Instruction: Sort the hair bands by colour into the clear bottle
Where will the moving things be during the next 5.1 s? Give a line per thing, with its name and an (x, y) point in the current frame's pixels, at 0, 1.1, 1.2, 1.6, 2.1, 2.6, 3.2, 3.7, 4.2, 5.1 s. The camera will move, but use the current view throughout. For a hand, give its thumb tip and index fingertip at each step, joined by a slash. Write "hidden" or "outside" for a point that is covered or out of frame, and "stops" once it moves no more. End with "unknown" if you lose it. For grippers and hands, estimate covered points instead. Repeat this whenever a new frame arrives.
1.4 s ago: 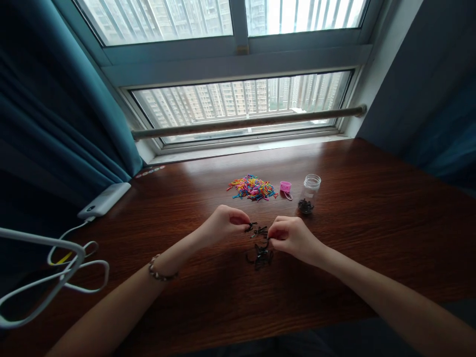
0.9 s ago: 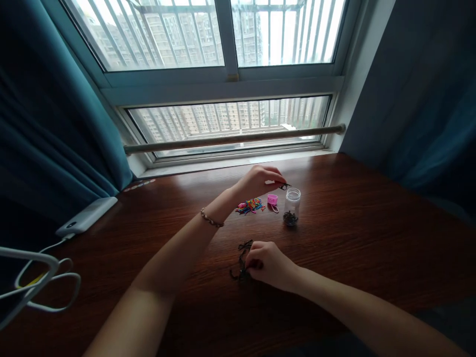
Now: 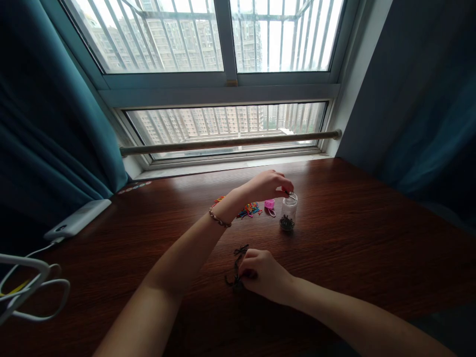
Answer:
small bunch of black hair bands: hidden hidden hidden hidden hidden hidden (242, 277) (277, 206) (288, 198) hidden
small bunch of black hair bands: hidden hidden hidden hidden hidden hidden (235, 268) (237, 268) (238, 261) (266, 201)
left hand: (290, 196)/(292, 196) (236, 243)/(238, 244) (237, 243)/(239, 245) (237, 244)/(239, 244) (237, 244)/(239, 244) (243, 265)/(243, 250) (235, 276)/(240, 267) (232, 274)/(235, 273) (235, 260)/(235, 261) (264, 201)/(266, 203)
right hand: (246, 280)/(239, 282) (292, 189)/(286, 192) (292, 191)/(285, 194) (289, 196)/(287, 196) (283, 233)/(282, 239) (267, 252)/(264, 252) (247, 282)/(245, 281) (282, 210)/(281, 209) (293, 198)/(292, 199) (263, 257)/(258, 260)

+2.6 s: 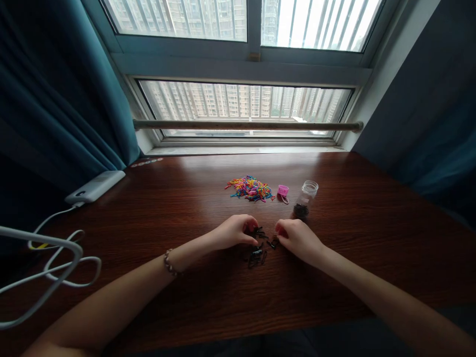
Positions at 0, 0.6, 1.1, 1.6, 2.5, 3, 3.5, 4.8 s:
small bunch of black hair bands: hidden (257, 254) (301, 191) (310, 185) hidden hidden hidden hidden
small bunch of black hair bands: hidden (251, 246) (253, 246) (255, 239) (288, 185) (313, 182) hidden hidden
small bunch of black hair bands: hidden hidden hidden hidden (259, 244) (259, 244) (259, 244) (306, 177)
left hand: (259, 244)/(257, 230) (252, 252)/(256, 245) (248, 250)/(250, 250) (252, 238)/(251, 239) (287, 185)/(288, 187) (311, 178)/(314, 185) (315, 181)/(315, 184) (251, 258)/(250, 258)
right hand: (281, 234)/(278, 235) (262, 259)/(260, 258) (306, 195)/(305, 195) (315, 185)/(314, 186) (281, 239)/(275, 240) (277, 248)/(272, 252) (277, 249)/(273, 253) (309, 182)/(311, 183)

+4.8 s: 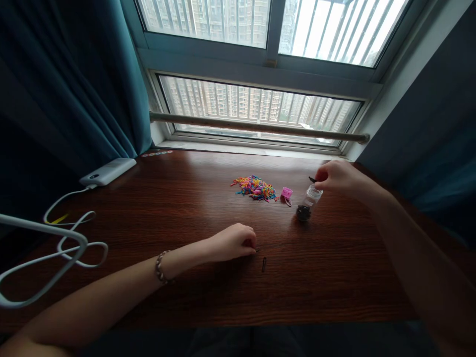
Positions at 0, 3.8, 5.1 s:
left hand: (253, 253)/(252, 253) (243, 199)/(245, 202) (244, 195)/(246, 181)
right hand: (315, 186)/(317, 187) (257, 202)/(256, 191) (268, 188)/(276, 181)

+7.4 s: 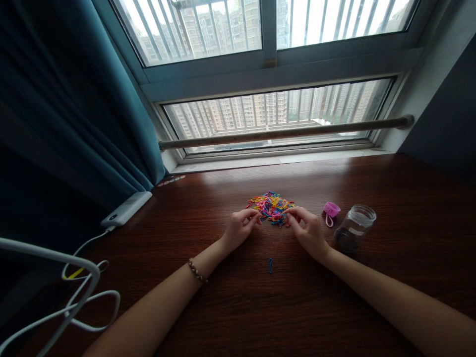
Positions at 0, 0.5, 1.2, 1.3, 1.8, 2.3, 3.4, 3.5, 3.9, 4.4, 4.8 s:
blue hair band: hidden hidden hidden hidden hidden (265, 222) (264, 276) stops
blue hair band: hidden hidden hidden hidden hidden hidden (284, 211) (267, 232) (262, 282) stops
left hand: (260, 217)/(263, 219) (260, 222)/(270, 219) (259, 221)/(267, 217) (259, 222)/(267, 218) (258, 221)/(268, 216) (263, 223)/(264, 217) (257, 218)/(258, 215) (257, 217)/(260, 216) (255, 217)/(257, 216) (254, 212)/(253, 213) (259, 218)/(257, 215)
right hand: (288, 217)/(284, 217) (281, 223)/(273, 213) (292, 212)/(286, 206) (291, 212)/(286, 207) (291, 213)/(288, 207) (289, 216)/(284, 213) (286, 214)/(285, 214) (275, 230)/(273, 232) (280, 223)/(276, 225) (293, 212)/(293, 208) (292, 217)/(288, 212)

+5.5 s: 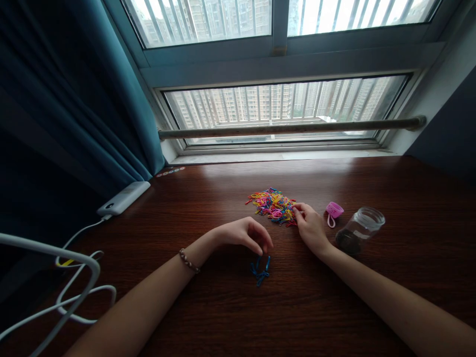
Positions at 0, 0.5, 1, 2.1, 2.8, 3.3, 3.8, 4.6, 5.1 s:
blue hair band: hidden hidden hidden (271, 220) (266, 253) (290, 305) stops
blue hair band: hidden hidden hidden hidden hidden hidden (284, 215) (258, 299) (258, 299)
left hand: (264, 256)/(272, 250) (266, 238)/(271, 234) (266, 236)/(271, 232) (271, 227)/(272, 216) (269, 247)/(273, 252) (263, 213)/(260, 225) (258, 214)/(257, 211) (259, 216)/(262, 215) (261, 216)/(266, 214)
right hand: (295, 208)/(291, 209) (293, 206)/(291, 208) (292, 209)/(290, 209) (277, 226)/(275, 228) (291, 207)/(289, 211) (280, 222)/(277, 220) (285, 213)/(283, 216) (263, 251)/(263, 257) (292, 208)/(289, 220)

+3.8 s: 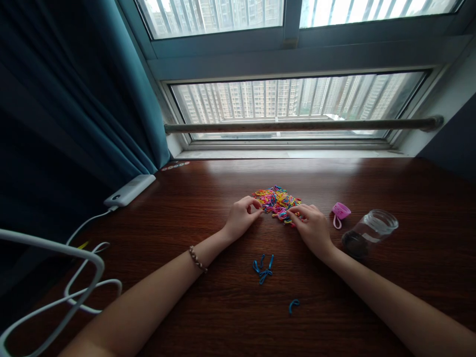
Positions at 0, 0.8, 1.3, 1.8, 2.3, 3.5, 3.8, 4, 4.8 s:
blue hair band: (289, 213) (261, 297) stops
blue hair band: hidden hidden hidden hidden hidden (266, 211) (270, 217) (270, 223) (272, 236)
left hand: (263, 211)/(261, 209) (264, 214)/(266, 213) (265, 214)/(271, 212) (263, 214)/(264, 214) (263, 213)/(263, 212) (267, 211)/(264, 209) (269, 218)/(270, 216) (269, 224)/(270, 221) (268, 239)/(269, 237)
right hand: (290, 212)/(288, 215) (268, 250)/(267, 255) (298, 207)/(294, 219) (297, 215)/(292, 209) (297, 217)/(292, 212) (293, 214)/(294, 216) (297, 209)/(297, 209) (297, 208)/(297, 207) (291, 217)/(288, 217)

